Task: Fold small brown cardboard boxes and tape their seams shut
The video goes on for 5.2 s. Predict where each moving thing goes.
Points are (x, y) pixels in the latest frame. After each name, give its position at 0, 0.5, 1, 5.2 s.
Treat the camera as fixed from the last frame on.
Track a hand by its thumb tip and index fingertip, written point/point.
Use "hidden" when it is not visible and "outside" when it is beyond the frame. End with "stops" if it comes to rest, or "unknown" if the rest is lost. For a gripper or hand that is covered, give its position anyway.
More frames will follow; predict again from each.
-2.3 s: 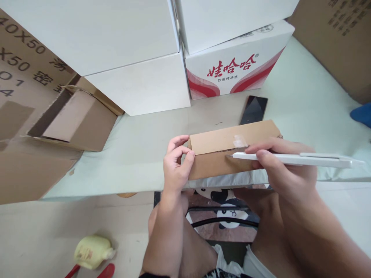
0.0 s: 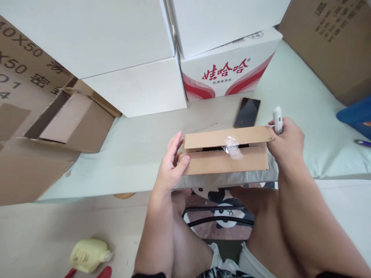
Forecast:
small brown cardboard box: (226, 151) (225, 150) (224, 152) (155, 126)
white utility knife: (278, 120) (251, 125) hidden (251, 140)
left hand: (189, 155)/(184, 135) (189, 156)/(189, 151) (170, 150)/(192, 155) (158, 125)/(164, 124)
right hand: (262, 132)/(264, 129) (251, 139)/(252, 137) unknown

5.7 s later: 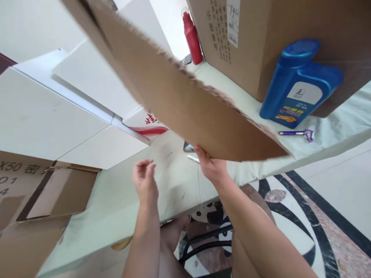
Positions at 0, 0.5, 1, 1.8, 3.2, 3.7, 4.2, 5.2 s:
small brown cardboard box: (174, 97) (204, 93) (213, 95) stops
small brown cardboard box: (61, 193) (61, 193) (61, 193) (61, 193) (105, 191) (124, 212) (131, 206) (142, 193)
left hand: (153, 164)/(145, 164) (221, 116)/(218, 126) (215, 108)/(213, 112) (140, 186)/(134, 197) (69, 243)/(77, 254) (85, 212)/(96, 200) (93, 201)/(109, 197) (114, 203)/(117, 185)
right hand: (195, 147)/(191, 144) (221, 132)/(216, 118) (220, 132)/(217, 126) (188, 175)/(189, 169) (108, 202)/(103, 204) (144, 207)/(152, 205) (133, 213)/(149, 224) (153, 184)/(147, 161)

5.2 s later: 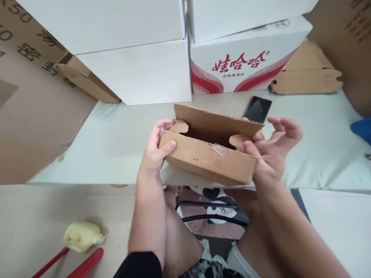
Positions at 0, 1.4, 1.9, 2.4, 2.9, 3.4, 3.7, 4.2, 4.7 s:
small brown cardboard box: (210, 147) (217, 168) (212, 158) (208, 152) (212, 154) (221, 148) (226, 150) (221, 150) (217, 149)
white utility knife: (262, 149) (262, 149) (262, 149) (262, 149) (262, 149) (262, 149) (258, 143) (325, 129) (268, 160)
left hand: (176, 144)/(173, 123) (173, 144)/(181, 128) unknown
right hand: (248, 142)/(276, 108) (250, 150)/(236, 138) unknown

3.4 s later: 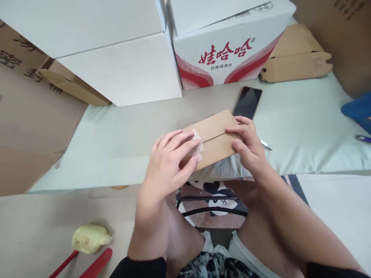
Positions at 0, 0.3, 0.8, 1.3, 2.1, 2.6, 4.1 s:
white utility knife: (264, 144) (249, 134) (303, 114) (239, 153) (232, 157) (254, 150) hidden
left hand: (193, 156)/(200, 143) (194, 156)/(202, 149) (197, 158)/(206, 155) (198, 159)/(206, 155) (197, 158)/(205, 155) (197, 158)/(205, 154) (187, 151)/(193, 150)
right hand: (233, 139)/(226, 132) (252, 136)/(252, 131) (290, 105)/(296, 112) (218, 147)/(218, 146) (213, 152)/(211, 154) (231, 141)/(231, 147) (242, 128)/(233, 133)

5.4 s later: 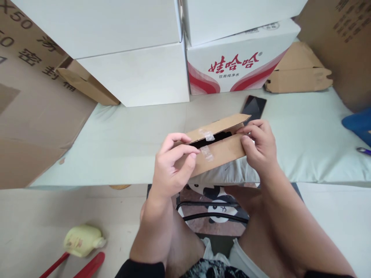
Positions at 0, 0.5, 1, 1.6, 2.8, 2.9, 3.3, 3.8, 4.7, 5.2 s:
small brown cardboard box: (213, 145) (208, 147) (212, 154) (211, 157) (209, 155) stops
left hand: (191, 152)/(198, 155) (171, 155)/(178, 138) (187, 145)/(187, 138) (179, 141)/(182, 137) (181, 152)/(164, 130) (181, 152)/(162, 132) (181, 152)/(163, 138) (180, 149)/(167, 138) stops
right hand: (242, 137)/(236, 136) (245, 134)/(238, 133) (262, 136)/(250, 160) (241, 159)/(229, 160) (248, 146)/(225, 149) (250, 146)/(226, 149) (254, 145)/(235, 150) (250, 145)/(230, 147) (253, 149)/(223, 149) (258, 145)/(232, 152)

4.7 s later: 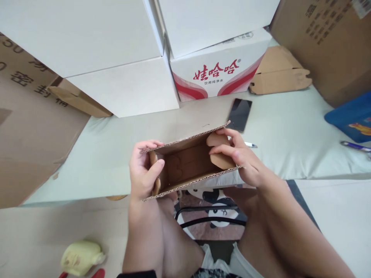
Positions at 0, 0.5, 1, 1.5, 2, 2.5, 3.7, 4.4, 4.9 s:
left hand: (165, 159)/(155, 149) (165, 158)/(155, 148) (155, 159)/(154, 149) (145, 161)/(153, 150) (147, 160)/(154, 148) (147, 160)/(154, 148) (149, 157)/(155, 147) stops
right hand: (233, 153)/(209, 155) (236, 150)/(217, 157) (237, 149)/(217, 157) (237, 149)/(222, 154) (234, 147)/(221, 153) (238, 141)/(231, 144) (247, 143)/(230, 142) (241, 138)/(231, 136) (241, 138)/(231, 136)

